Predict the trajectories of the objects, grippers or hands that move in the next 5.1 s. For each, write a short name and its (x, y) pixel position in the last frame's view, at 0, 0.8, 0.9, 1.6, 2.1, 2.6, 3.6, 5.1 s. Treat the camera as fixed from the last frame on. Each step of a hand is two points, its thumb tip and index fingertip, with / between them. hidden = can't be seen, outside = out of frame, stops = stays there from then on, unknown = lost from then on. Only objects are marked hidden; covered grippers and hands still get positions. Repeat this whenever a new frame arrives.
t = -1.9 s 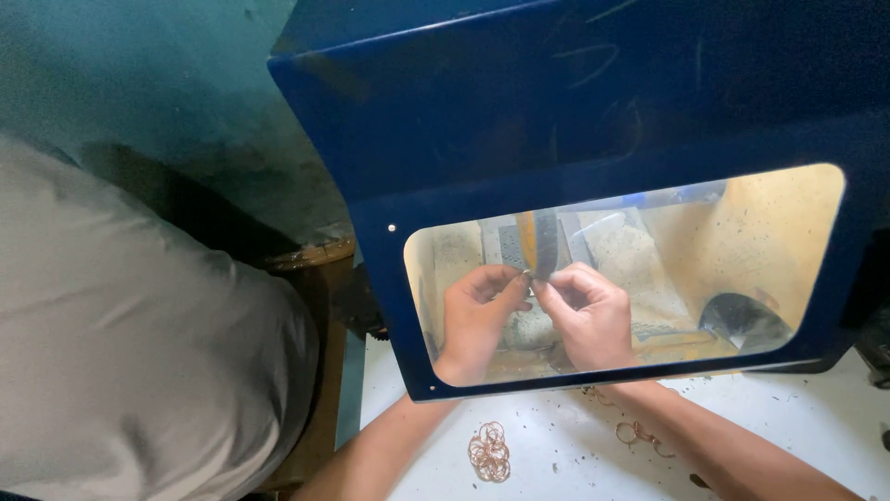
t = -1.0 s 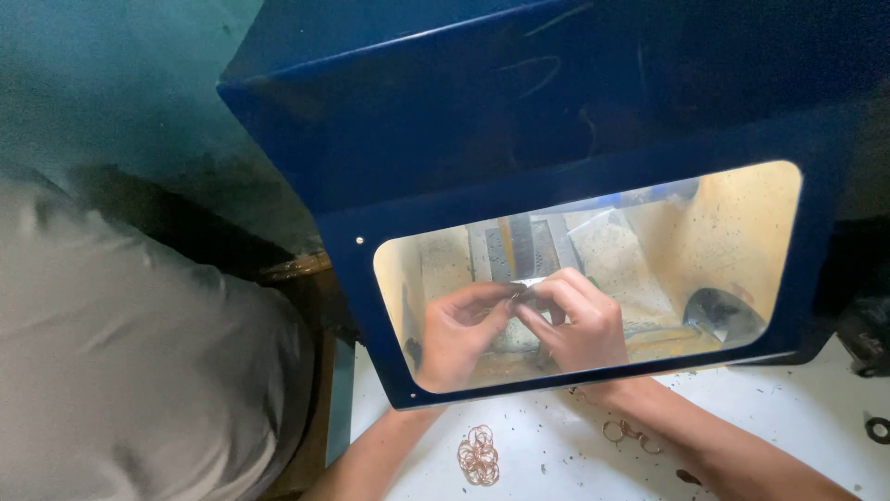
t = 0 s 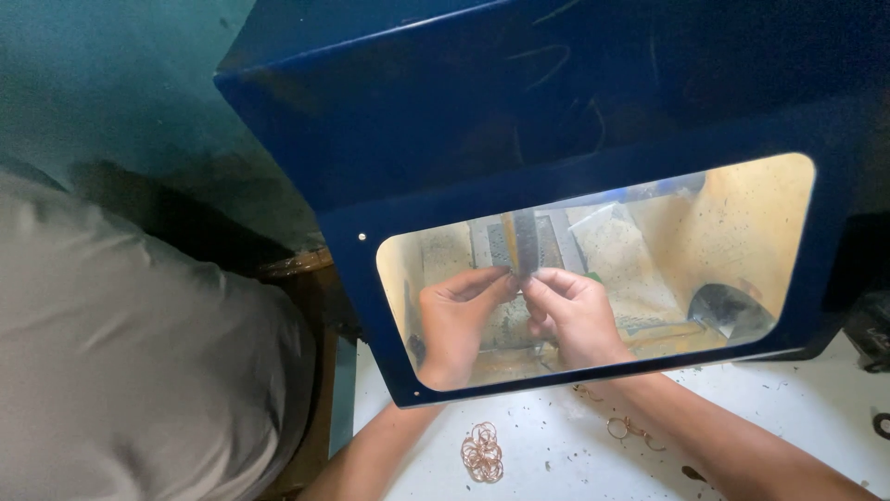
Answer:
left hand: (520, 277)/(509, 264) (521, 278)/(510, 264) (526, 290)/(513, 274) (527, 282)/(515, 264) (525, 288)/(505, 257) (526, 309)/(512, 266) (514, 299)/(506, 289) (527, 276)/(520, 272)
right hand: (522, 281)/(516, 282) (525, 281)/(514, 283) (526, 288)/(516, 284) (531, 280)/(513, 279) (529, 283)/(514, 284) (522, 291)/(509, 283) (521, 301)/(518, 291) (531, 279)/(522, 279)

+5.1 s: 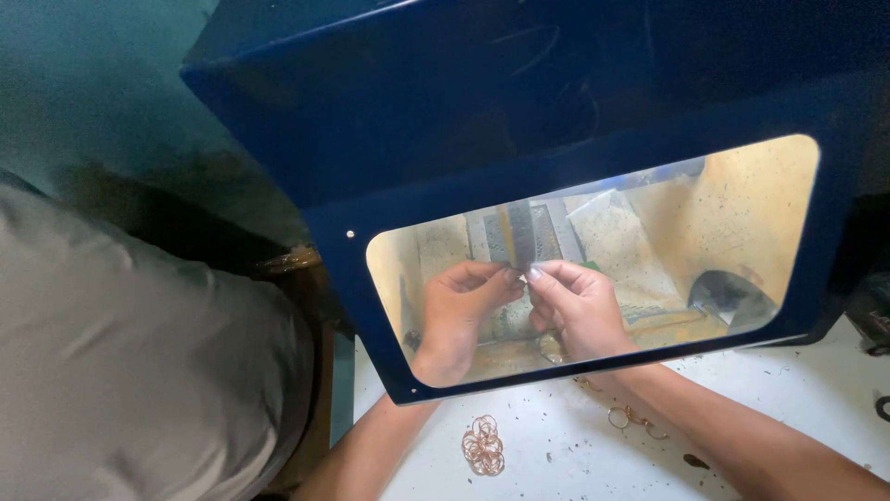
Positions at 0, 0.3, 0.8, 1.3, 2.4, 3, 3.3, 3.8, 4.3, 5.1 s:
left hand: (521, 272)/(514, 267) (518, 273)/(506, 260) (514, 287)/(496, 264) (519, 284)/(509, 260) (514, 291)/(510, 269) (513, 273)/(501, 259) (512, 278)/(499, 255) (514, 290)/(504, 278) (513, 274)/(502, 257) (512, 274)/(510, 269)
right hand: (526, 273)/(517, 274) (524, 277)/(518, 274) (524, 283)/(518, 284) (522, 278)/(518, 277) (515, 290)/(510, 283) (520, 278)/(509, 276) (517, 284)/(512, 281) (517, 286)/(509, 281) (522, 275)/(508, 276) (511, 286)/(511, 282)

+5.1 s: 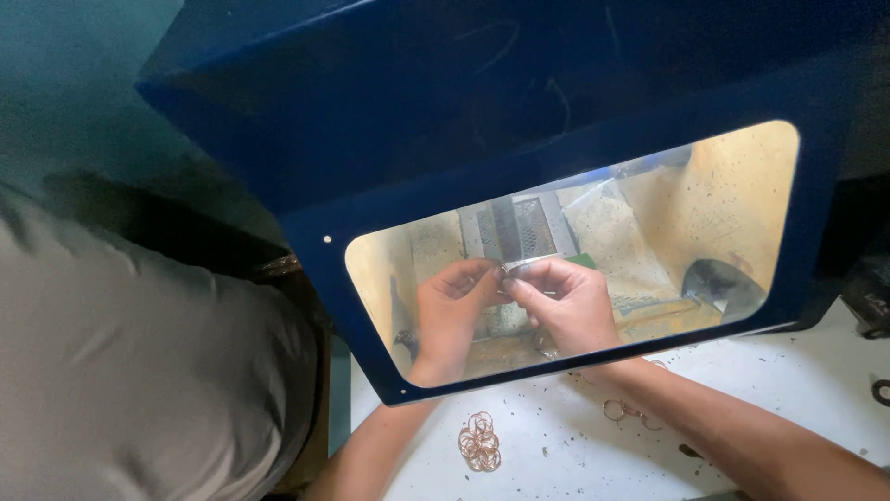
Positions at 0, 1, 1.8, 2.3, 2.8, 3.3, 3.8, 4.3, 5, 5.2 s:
left hand: (505, 268)/(503, 262) (512, 258)/(518, 263) (503, 272)/(496, 260) (510, 271)/(517, 271) (513, 264)/(524, 269) (507, 262)/(516, 262) (517, 278)/(501, 265) (504, 267)/(486, 250) (506, 280)/(485, 247) (507, 277)/(480, 244)
right hand: (504, 280)/(504, 276) (504, 272)/(508, 268) (504, 278)/(501, 277) (507, 283)/(509, 277) (511, 279)/(514, 277) (512, 274)/(515, 271) (518, 272)/(517, 265) (515, 265)/(514, 264) (507, 272)/(512, 270) (509, 275)/(512, 270)

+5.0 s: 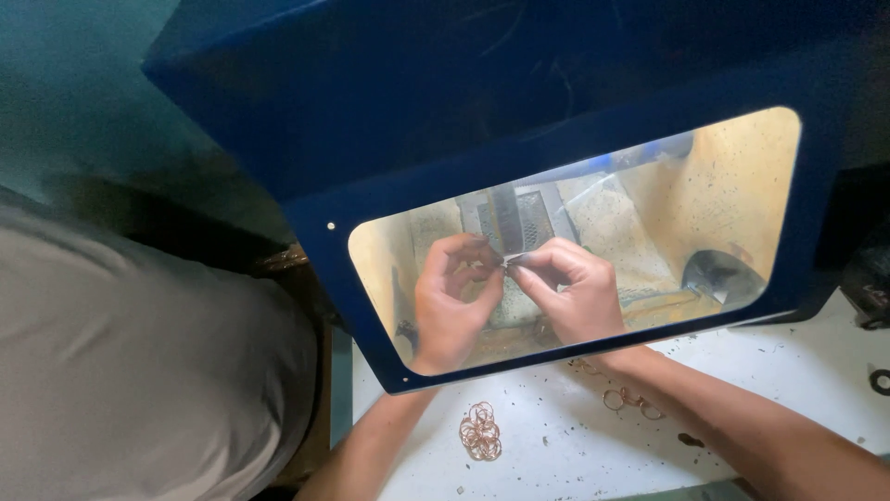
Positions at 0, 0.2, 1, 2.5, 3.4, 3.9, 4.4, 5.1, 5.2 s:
left hand: (506, 273)/(485, 240) (507, 270)/(480, 237) (507, 257)/(488, 242) (518, 253)/(500, 239) (517, 252)/(499, 243) (517, 250)/(500, 240) (515, 251)/(500, 242) (512, 279)/(487, 267) (508, 280)/(486, 271)

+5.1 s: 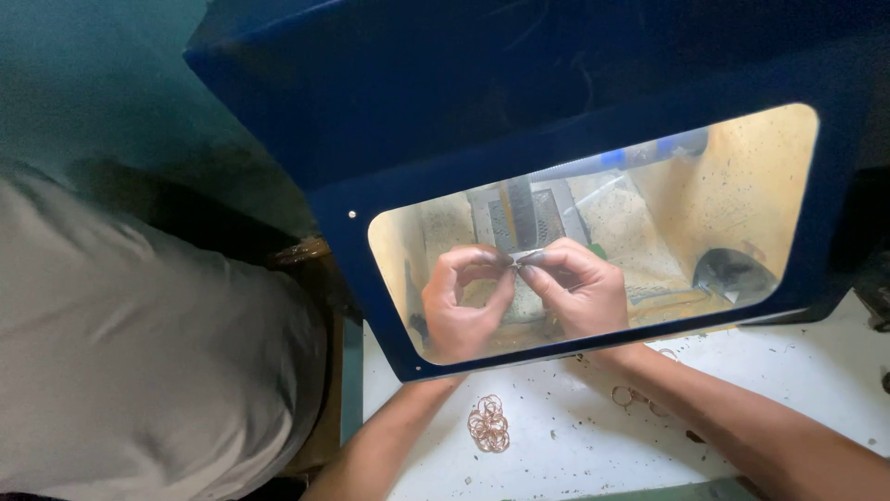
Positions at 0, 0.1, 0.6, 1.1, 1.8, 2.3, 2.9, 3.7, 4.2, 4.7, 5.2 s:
left hand: (519, 269)/(496, 257) (515, 271)/(495, 261) (519, 258)/(490, 247) (516, 255)/(488, 245) (511, 276)/(480, 249) (520, 255)/(483, 233) (528, 256)/(492, 228) (521, 255)/(497, 235) stops
right hand: (524, 263)/(520, 257) (521, 266)/(518, 256) (528, 259)/(523, 258) (524, 258)/(523, 267) (513, 279)/(517, 279) (520, 268)/(521, 261) (522, 259)/(520, 257) (520, 266)/(517, 260) (517, 268)/(515, 258) (520, 266)/(517, 261) (524, 260)/(519, 261)

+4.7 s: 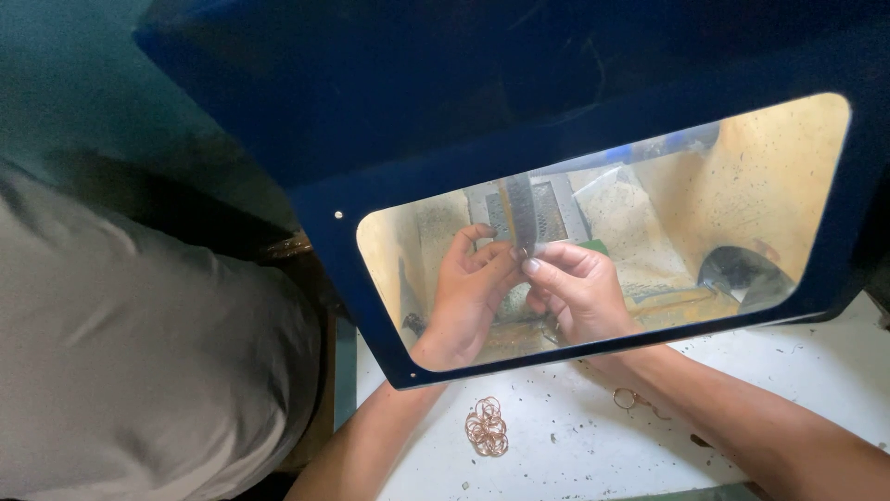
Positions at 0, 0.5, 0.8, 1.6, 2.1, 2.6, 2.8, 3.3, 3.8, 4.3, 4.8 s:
left hand: (523, 249)/(498, 229) (525, 248)/(499, 228) (522, 248)/(498, 229) (515, 263)/(496, 238) (520, 259)/(517, 253) (513, 252)/(514, 248) (507, 254)/(511, 250) (513, 255)/(528, 254) (521, 250)/(535, 251) stops

